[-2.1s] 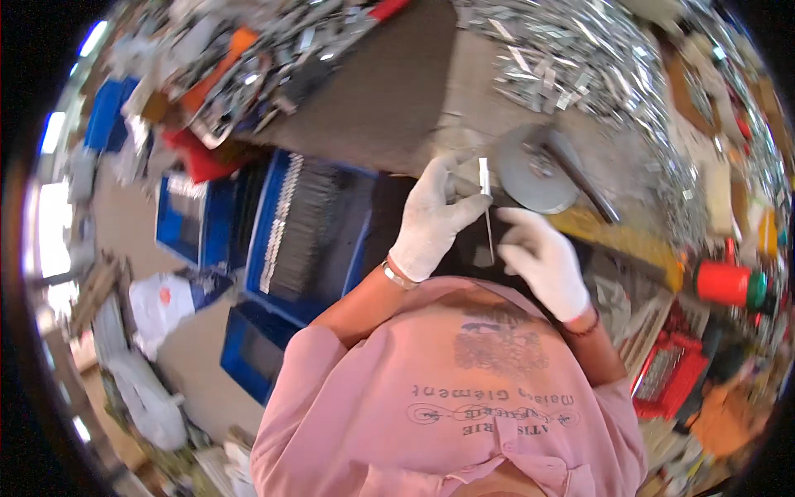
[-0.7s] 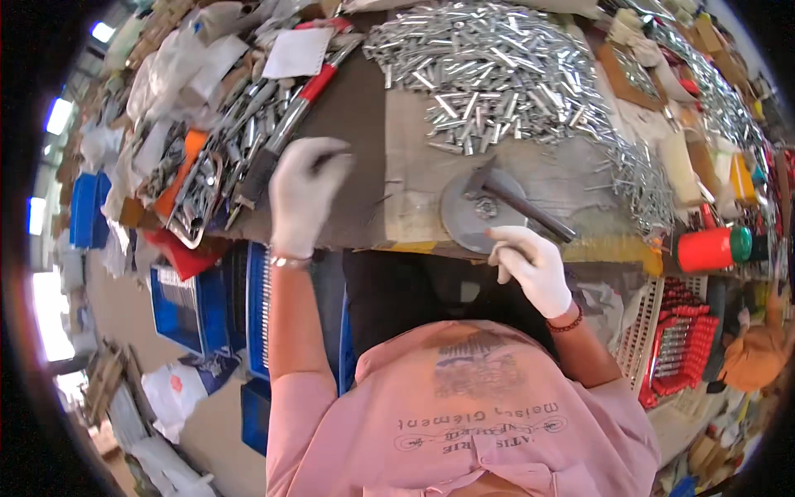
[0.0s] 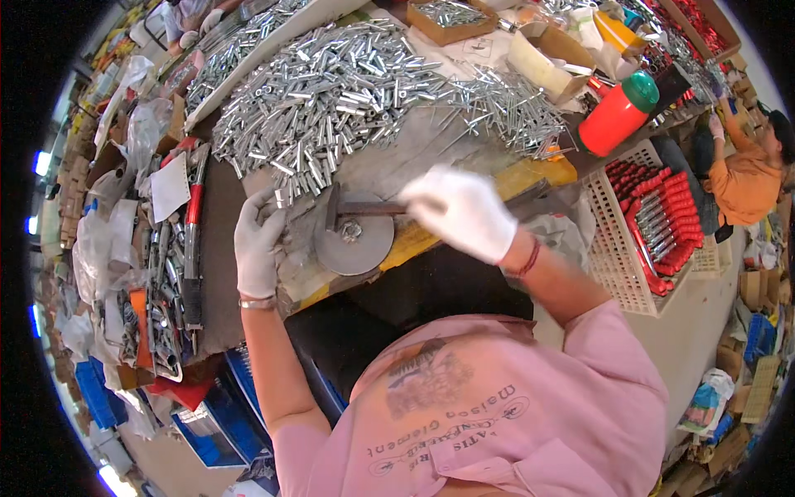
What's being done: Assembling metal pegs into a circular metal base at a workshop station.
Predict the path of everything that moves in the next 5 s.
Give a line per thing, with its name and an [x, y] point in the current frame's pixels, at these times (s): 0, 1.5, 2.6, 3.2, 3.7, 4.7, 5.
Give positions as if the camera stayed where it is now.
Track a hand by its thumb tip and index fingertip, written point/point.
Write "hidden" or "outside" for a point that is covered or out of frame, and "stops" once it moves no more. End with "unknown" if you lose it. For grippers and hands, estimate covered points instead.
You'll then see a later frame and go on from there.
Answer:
small hammer: [366, 207] [366, 207] [366, 207] [366, 207] [353, 226] [384, 175] [375, 214]
cylindrical metal socket: [401, 173] hidden [351, 260] [355, 256] stops
thin metal rod: hidden [366, 245] [375, 246] [366, 251] [369, 245] [377, 233] [376, 240]
left hand: [279, 213]/[274, 194] [343, 262]/[338, 254] [349, 268]/[345, 264] [350, 266]/[346, 263] [346, 263]/[347, 258] [358, 242]/[361, 240] [349, 258]/[349, 258]
right hand: [417, 206]/[408, 198] [390, 238]/[388, 239] [395, 145]/[398, 147] [370, 244]/[366, 239] [367, 246]/[363, 243] [408, 183]/[390, 169] [408, 225]/[375, 205]

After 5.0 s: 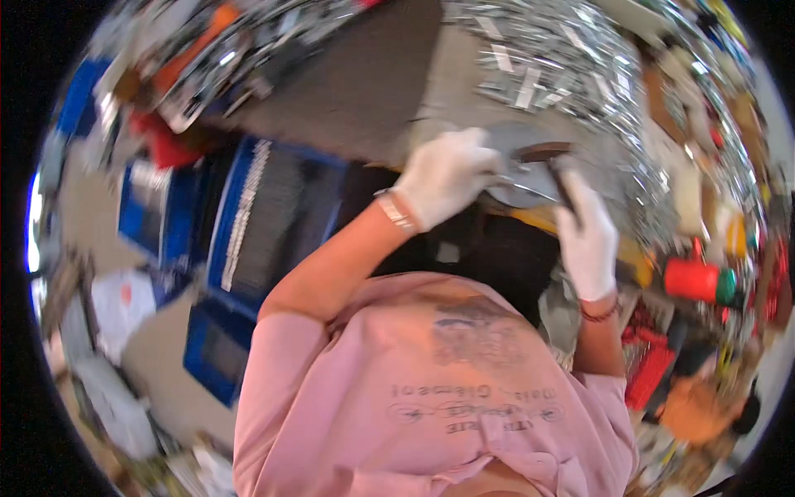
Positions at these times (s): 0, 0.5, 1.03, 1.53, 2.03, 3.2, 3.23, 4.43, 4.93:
small hammer: [558, 178] [554, 189] [543, 187] [544, 168] [558, 170] stops
cylindrical metal socket: [501, 178] [500, 182] [497, 182] [492, 182] [484, 189] [296, 158] [288, 162] hidden hidden
thin metal rod: [532, 191] [523, 192] [517, 191] [504, 202] [490, 214] [326, 185] [317, 186] hidden hidden
cylindrical metal socket: hidden hidden hidden hidden hidden hidden hidden [496, 95] [500, 137]
left hand: [494, 178]/[493, 178] [486, 183]/[490, 178] [484, 186]/[485, 180] [486, 188]/[485, 180] [470, 182]/[478, 172] [304, 171]/[293, 159] [296, 172]/[285, 163] [485, 100]/[485, 93] [491, 140]/[489, 130]
right hand: [564, 209]/[567, 173] [560, 228]/[561, 194] [552, 225]/[551, 193] [548, 195]/[551, 178] [495, 231]/[492, 222] [561, 204]/[554, 180] [562, 204]/[555, 179] [532, 217]/[522, 198] [639, 197]/[636, 197]

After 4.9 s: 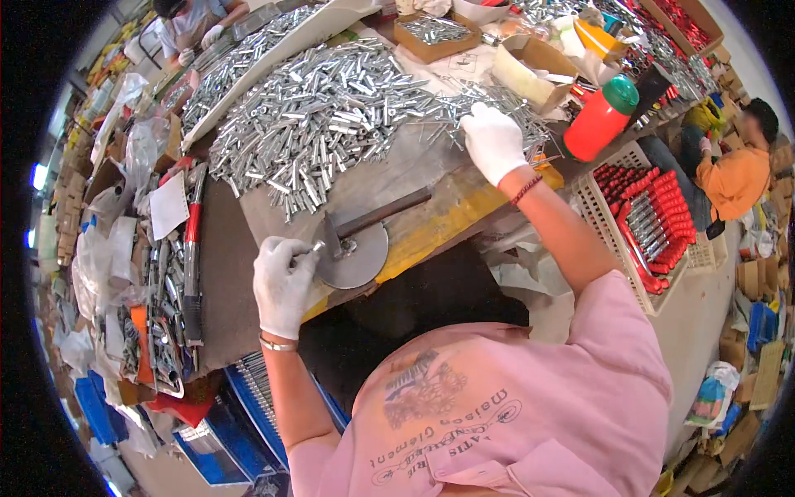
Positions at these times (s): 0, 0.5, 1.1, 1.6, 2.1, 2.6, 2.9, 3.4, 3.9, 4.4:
small hammer: [373, 217] [373, 217] [373, 217] [373, 217] [373, 217] [373, 217] [373, 217] [373, 217] [375, 223] [362, 240]
cylindrical metal socket: [316, 247] [343, 271] [344, 270] [351, 271] [349, 275] [350, 273] stops
left hand: [313, 255]/[305, 252] [341, 280]/[335, 274] [342, 280]/[337, 274] [346, 281]/[341, 275] [345, 283]/[342, 277] [346, 283]/[342, 279] [350, 283]/[344, 279] [348, 283]/[342, 280] [346, 280]/[339, 278] [343, 280]/[338, 275]
right hand: [473, 128]/[472, 130] [383, 255]/[381, 253] [378, 258]/[372, 257] [377, 263]/[369, 263] [393, 152]/[392, 149] [374, 168]/[374, 165] [365, 262]/[356, 260] [359, 265]/[356, 264] [393, 233]/[374, 216] [395, 250]/[364, 231]

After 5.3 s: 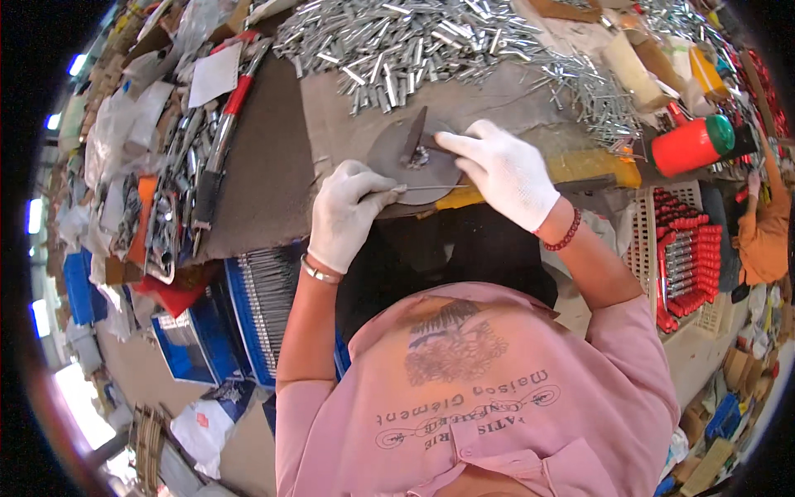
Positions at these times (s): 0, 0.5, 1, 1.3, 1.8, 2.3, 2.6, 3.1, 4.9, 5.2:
cylindrical metal socket: [400, 189] [396, 188] [375, 202] [271, 247] [262, 251] hidden hidden hidden hidden hidden
thin metal rod: [435, 188] [421, 217] [400, 235] [312, 266] [288, 258] hidden hidden hidden hidden hidden
cylindrical metal socket: hidden hidden hidden hidden hidden hidden [374, 102] [374, 126] [402, 185] [400, 193]
left hand: [391, 195]/[386, 188] [386, 209]/[378, 186] [386, 223]/[363, 197] [286, 256]/[272, 247] [264, 255]/[258, 262] [179, 245]/[178, 244] [357, 112]/[372, 95] [372, 126]/[365, 121] [392, 191]/[391, 182] [392, 201]/[388, 194]
right hand: [464, 163]/[442, 141] [436, 238]/[433, 230] [411, 262]/[407, 248] [464, 178]/[446, 157] [473, 177]/[457, 158] [445, 201]/[428, 185] [444, 201]/[426, 189] [528, 123]/[525, 111] [444, 177]/[440, 177] [448, 167]/[446, 163]

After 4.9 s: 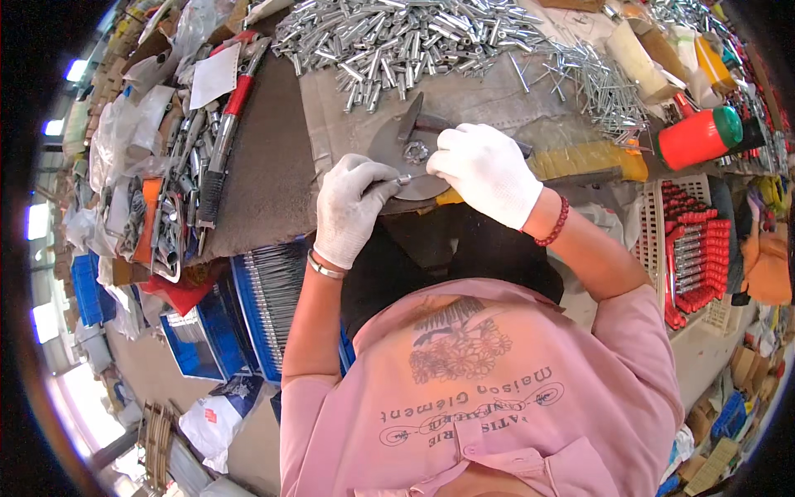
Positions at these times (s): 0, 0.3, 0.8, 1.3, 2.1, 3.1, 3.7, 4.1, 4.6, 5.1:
small hammer: [447, 127] [447, 127] [447, 127] [447, 127] [447, 127] [451, 135] [429, 183] [440, 140] [466, 140] [466, 140]
cylindrical metal socket: [402, 180] [401, 188] [403, 187] [405, 187] [409, 184] [407, 185] [399, 187] [406, 185] [404, 186] [349, 198]
thin metal rod: [420, 175] [426, 181] [439, 178] [441, 178] [424, 180] [439, 176] [449, 171] [440, 177] [428, 217] [380, 243]
left hand: [393, 187]/[391, 178] [393, 196]/[389, 189] [394, 196]/[392, 188] [394, 196]/[391, 187] [397, 195]/[393, 189] [397, 196]/[392, 189] [398, 193]/[392, 186] [398, 194]/[395, 186] [399, 215]/[390, 187] [360, 223]/[332, 199]
right hand: [446, 171]/[442, 171] [449, 161]/[447, 158] [492, 80]/[489, 79] [493, 82]/[487, 83] [427, 167]/[429, 162] [470, 147]/[458, 125] [468, 200]/[440, 174] [465, 161]/[452, 138] [442, 240]/[436, 231] [443, 223]/[428, 191]

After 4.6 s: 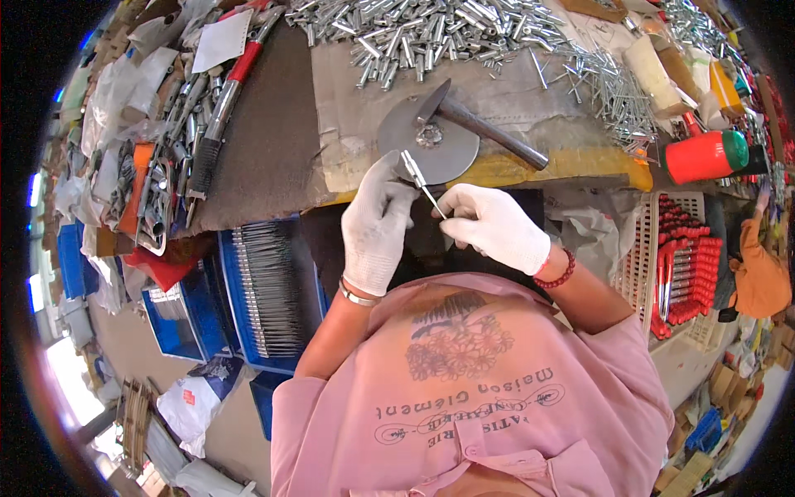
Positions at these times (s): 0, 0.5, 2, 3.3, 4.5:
cylindrical metal socket: [411, 168] [353, 175] hidden hidden hidden
thin metal rod: [434, 203] [382, 225] hidden hidden hidden
handful of metal sockets: hidden hidden [316, 51] [340, 32] [353, 106]
left hand: [403, 198]/[396, 168] [363, 203]/[335, 175] [312, 65]/[295, 46] [352, 29]/[335, 19] [357, 101]/[352, 92]
right hand: [447, 227]/[441, 218] [451, 210]/[437, 175] [466, 183]/[448, 164] [460, 184]/[443, 170] [450, 187]/[434, 171]

